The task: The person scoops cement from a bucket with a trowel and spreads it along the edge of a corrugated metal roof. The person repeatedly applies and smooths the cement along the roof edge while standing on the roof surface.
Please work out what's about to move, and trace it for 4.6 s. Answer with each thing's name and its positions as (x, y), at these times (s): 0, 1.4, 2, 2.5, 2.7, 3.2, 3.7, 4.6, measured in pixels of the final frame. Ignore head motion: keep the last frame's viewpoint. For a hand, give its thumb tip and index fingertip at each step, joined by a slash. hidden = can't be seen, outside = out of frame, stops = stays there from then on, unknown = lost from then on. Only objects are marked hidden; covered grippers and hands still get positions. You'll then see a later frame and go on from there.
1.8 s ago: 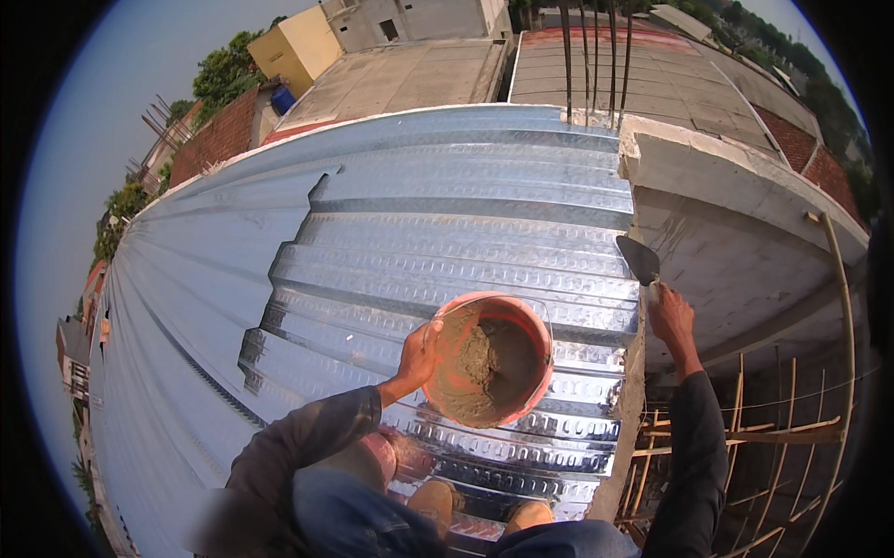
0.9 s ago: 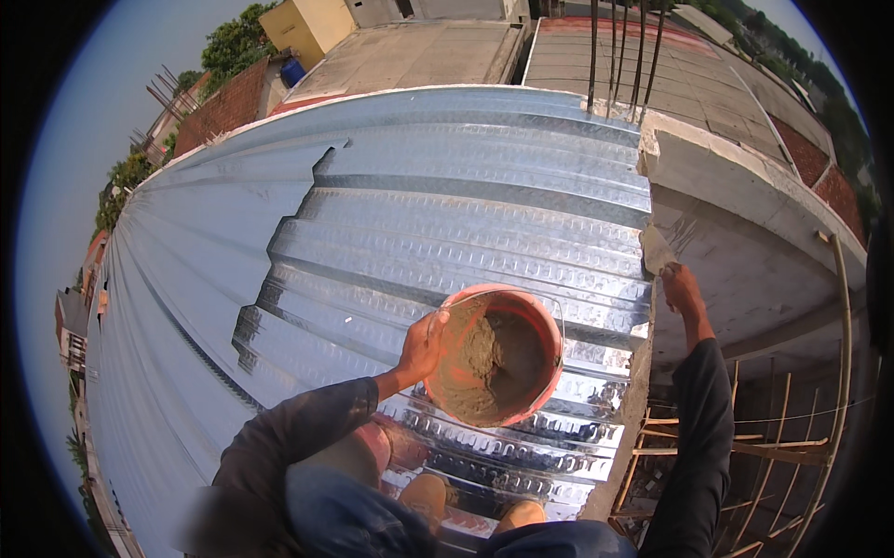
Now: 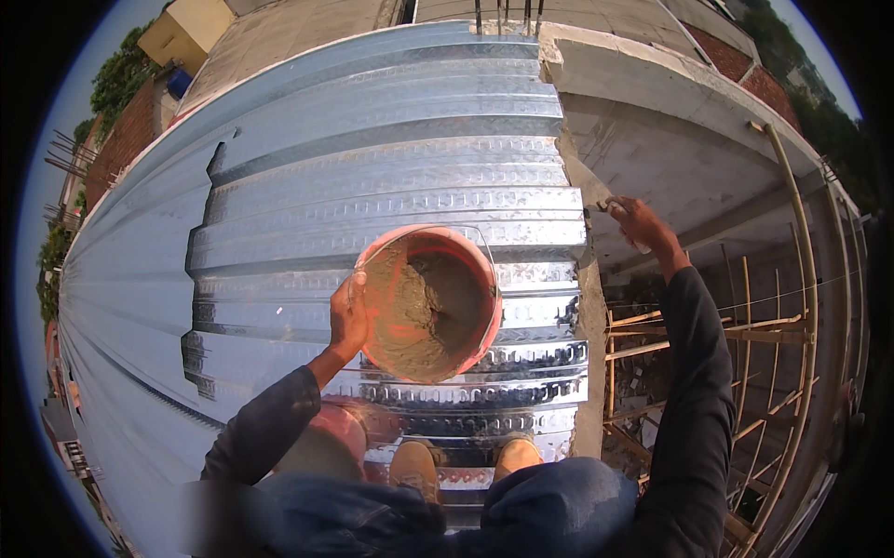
orange cement bucket with wire handle: (427, 304) (410, 305) (412, 303) (409, 306) (413, 306) stops
pointed metal trowel: (595, 195) (599, 155) (607, 163) (586, 170) (587, 172) (595, 151) (600, 158) (573, 167)
right hand: (609, 210)/(605, 207) (588, 184)/(592, 175) (597, 181)/(603, 175) (590, 201)/(592, 186) (595, 205)/(598, 192) (583, 186)/(590, 174) (583, 190)/(593, 176) (577, 192)/(586, 179)

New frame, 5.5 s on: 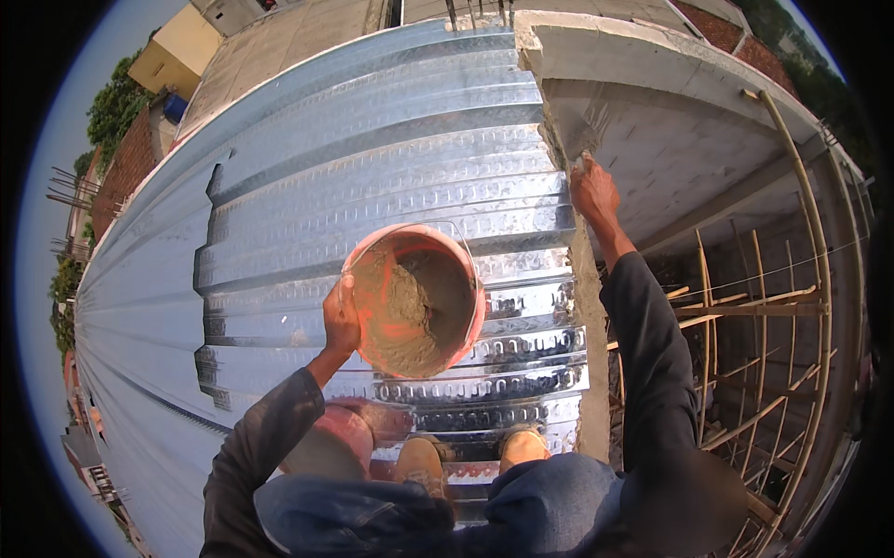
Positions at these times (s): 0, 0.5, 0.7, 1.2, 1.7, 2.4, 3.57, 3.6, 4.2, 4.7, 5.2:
orange cement bucket with wire handle: (412, 301) (406, 304) (409, 303) (419, 299) (413, 304) (417, 298) (410, 303) (414, 302) (398, 302) (396, 289) (388, 285)
pointed metal trowel: (580, 142) (574, 147) (588, 143) (590, 135) (574, 155) (578, 164) (594, 185) (593, 185) (587, 204) (604, 335) (620, 305)
left hand: (349, 280)/(361, 272) (344, 281)/(360, 274) (346, 280)/(361, 275) (353, 276)/(369, 268) (350, 279)/(362, 274) (349, 277)/(360, 273) (346, 282)/(363, 276) (347, 281)/(364, 275) (337, 280)/(352, 278) (339, 269)/(349, 262) (337, 267)/(342, 262)
right hand: (574, 171)/(582, 157) (568, 171)/(580, 160) (576, 170)/(585, 162) (585, 161)/(589, 161) (589, 173)/(593, 165) (597, 177)/(598, 184) (619, 195)/(612, 211) (612, 189)/(606, 205) (605, 218)/(611, 227) (623, 373)/(630, 359) (626, 347)/(635, 333)

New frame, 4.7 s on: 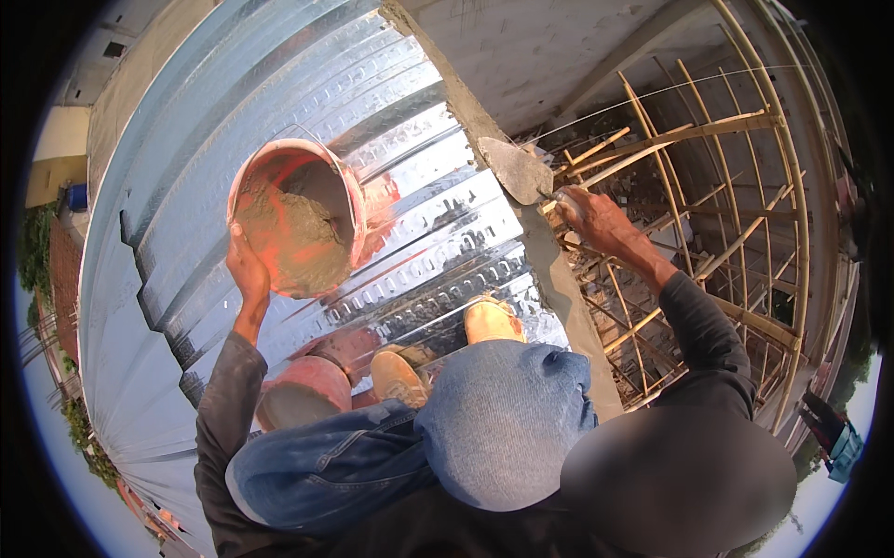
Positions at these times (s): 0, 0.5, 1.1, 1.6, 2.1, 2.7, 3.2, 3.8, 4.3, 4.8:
pointed metal trowel: (524, 176) (528, 139) (517, 160) (517, 173) (413, 146) (532, 210) (568, 302) (591, 319) (548, 301) (539, 293)
left hand: (233, 229)/(246, 219) (232, 228)/(240, 222) (232, 227)/(240, 221) (231, 226)/(239, 219) (229, 213)/(242, 204) (229, 221)/(239, 213) (227, 219)/(235, 211) (227, 222)/(240, 209) (228, 204)/(243, 191) (234, 199)/(252, 183)
right hand: (560, 207)/(564, 192) (550, 179)/(559, 164) (544, 197)/(552, 180) (545, 212)/(550, 201) (473, 224)/(475, 184) (566, 239)/(573, 238) (598, 341)/(604, 330) (602, 363)/(608, 363) (561, 347)/(565, 344) (551, 340)/(555, 335)

